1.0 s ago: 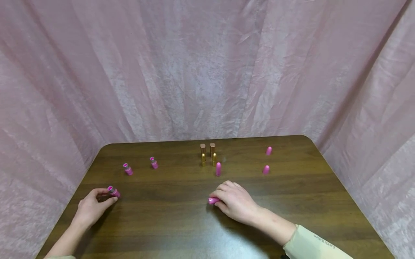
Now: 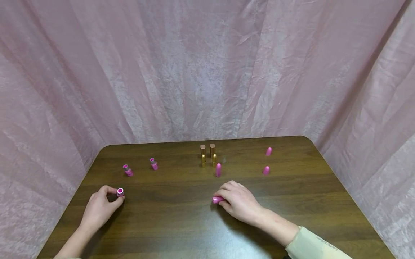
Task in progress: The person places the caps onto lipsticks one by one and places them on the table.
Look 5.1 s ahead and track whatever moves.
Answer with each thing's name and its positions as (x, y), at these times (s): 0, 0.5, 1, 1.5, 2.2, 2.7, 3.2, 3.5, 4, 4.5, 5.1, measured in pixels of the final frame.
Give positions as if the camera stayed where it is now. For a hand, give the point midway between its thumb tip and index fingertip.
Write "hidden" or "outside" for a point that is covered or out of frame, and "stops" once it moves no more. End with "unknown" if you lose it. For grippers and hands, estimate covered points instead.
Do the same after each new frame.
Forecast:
pink lipstick tube: (120, 193) (148, 191) (177, 191) (199, 190) (207, 194) (208, 194) (208, 195) (207, 197) (207, 194) (201, 180) (205, 174)
pink lipstick cap: (218, 200) (229, 192) (232, 189) (227, 190) (219, 193) (219, 194) (219, 195) (218, 196) (215, 193) (203, 176) (205, 168)
left hand: (121, 194) (148, 192) (176, 192) (197, 192) (208, 195) (209, 195) (210, 196) (209, 198) (209, 195) (201, 181) (205, 172)
right hand: (214, 199) (225, 191) (228, 190) (223, 191) (216, 194) (216, 194) (215, 195) (214, 195) (213, 194) (223, 192) (228, 194)

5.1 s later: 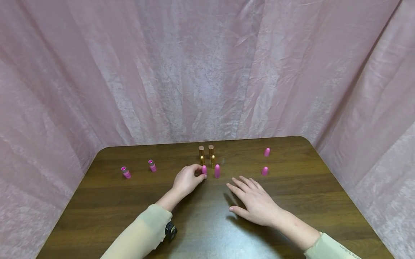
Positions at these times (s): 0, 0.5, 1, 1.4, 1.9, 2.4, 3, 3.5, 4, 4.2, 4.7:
pink lipstick cap: (265, 171) (265, 171) (265, 171) (265, 171) (265, 171) (265, 170) (265, 170) (266, 174) (260, 182) (254, 186) (239, 194)
left hand: (204, 173) (201, 172) (200, 173) (220, 191) (244, 204) unknown
right hand: (227, 196) (229, 195) (242, 188) (256, 174) (263, 167) (262, 172) (262, 172) (263, 176) (256, 181) (249, 186) (235, 195)

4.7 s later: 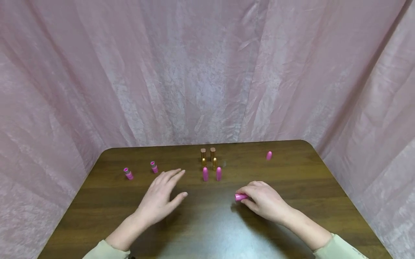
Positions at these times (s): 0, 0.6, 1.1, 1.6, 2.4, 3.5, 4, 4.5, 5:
pink lipstick tube: (128, 174) (128, 174) (128, 174) (127, 174) (152, 183) (198, 195) (207, 197) (208, 198) (210, 199)
pink lipstick cap: (241, 197) (227, 202) (227, 203) (228, 202) (237, 198) (232, 195) (226, 196) (222, 198) (222, 198)
left hand: (183, 180) (126, 174) (128, 175) (127, 175) (152, 185) (196, 197) (205, 198) (208, 199) (210, 200)
right hand: (237, 198) (222, 202) (223, 204) (224, 202) (233, 198) (227, 197) (222, 198) (219, 199) (218, 200)

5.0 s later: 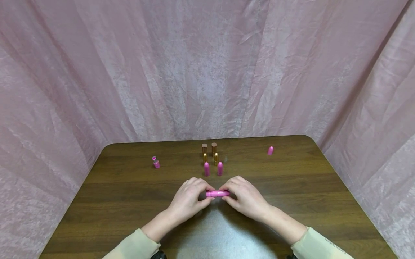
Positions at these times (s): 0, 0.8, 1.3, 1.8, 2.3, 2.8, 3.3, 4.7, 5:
pink lipstick tube: (211, 194) (212, 197) (214, 196) (217, 189) (222, 184) stops
pink lipstick cap: (223, 194) (224, 196) (222, 195) (219, 184) (223, 178) stops
left hand: (212, 195) (213, 197) (214, 197) (217, 190) (221, 184) (219, 187) (244, 212) unknown
right hand: (219, 195) (220, 196) (217, 196) (234, 191) (244, 193) (245, 192) (256, 179) (267, 149) (267, 151)

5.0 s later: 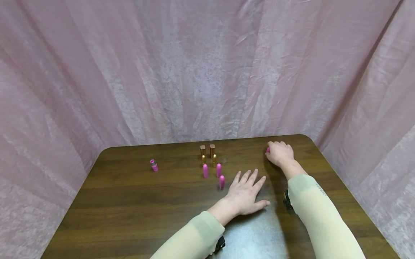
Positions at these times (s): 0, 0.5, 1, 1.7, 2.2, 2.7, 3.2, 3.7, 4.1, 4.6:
pink lipstick tube: (154, 165) (154, 165) (154, 165) (154, 165) (154, 165) (154, 165) (154, 165) (154, 165) (160, 170) (177, 181)
pink lipstick cap: (268, 150) (270, 154) (267, 166) (256, 183) (241, 198) (242, 200) (241, 201) (243, 200) stops
right hand: (265, 151) (268, 154) (263, 165) (253, 184) (237, 198) (237, 200) (237, 201) (239, 201) stops

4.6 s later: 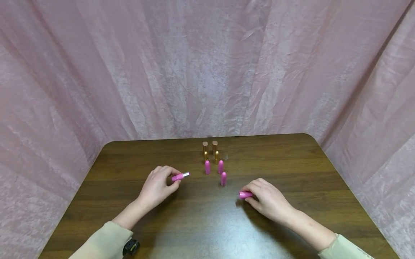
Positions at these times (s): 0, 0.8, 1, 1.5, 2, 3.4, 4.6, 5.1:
pink lipstick tube: (180, 177) (205, 191) (207, 193) (211, 195) (212, 197) (213, 199) (207, 190) (208, 182)
pink lipstick cap: (245, 195) (238, 191) (236, 192) (229, 195) (224, 196) (225, 198) (209, 185) (208, 176)
left hand: (178, 179) (203, 192) (205, 194) (210, 196) (211, 198) (214, 200) (207, 190) (207, 180)
right hand: (241, 195) (235, 193) (231, 193) (225, 196) (221, 197) (221, 199) (224, 191) (235, 187)

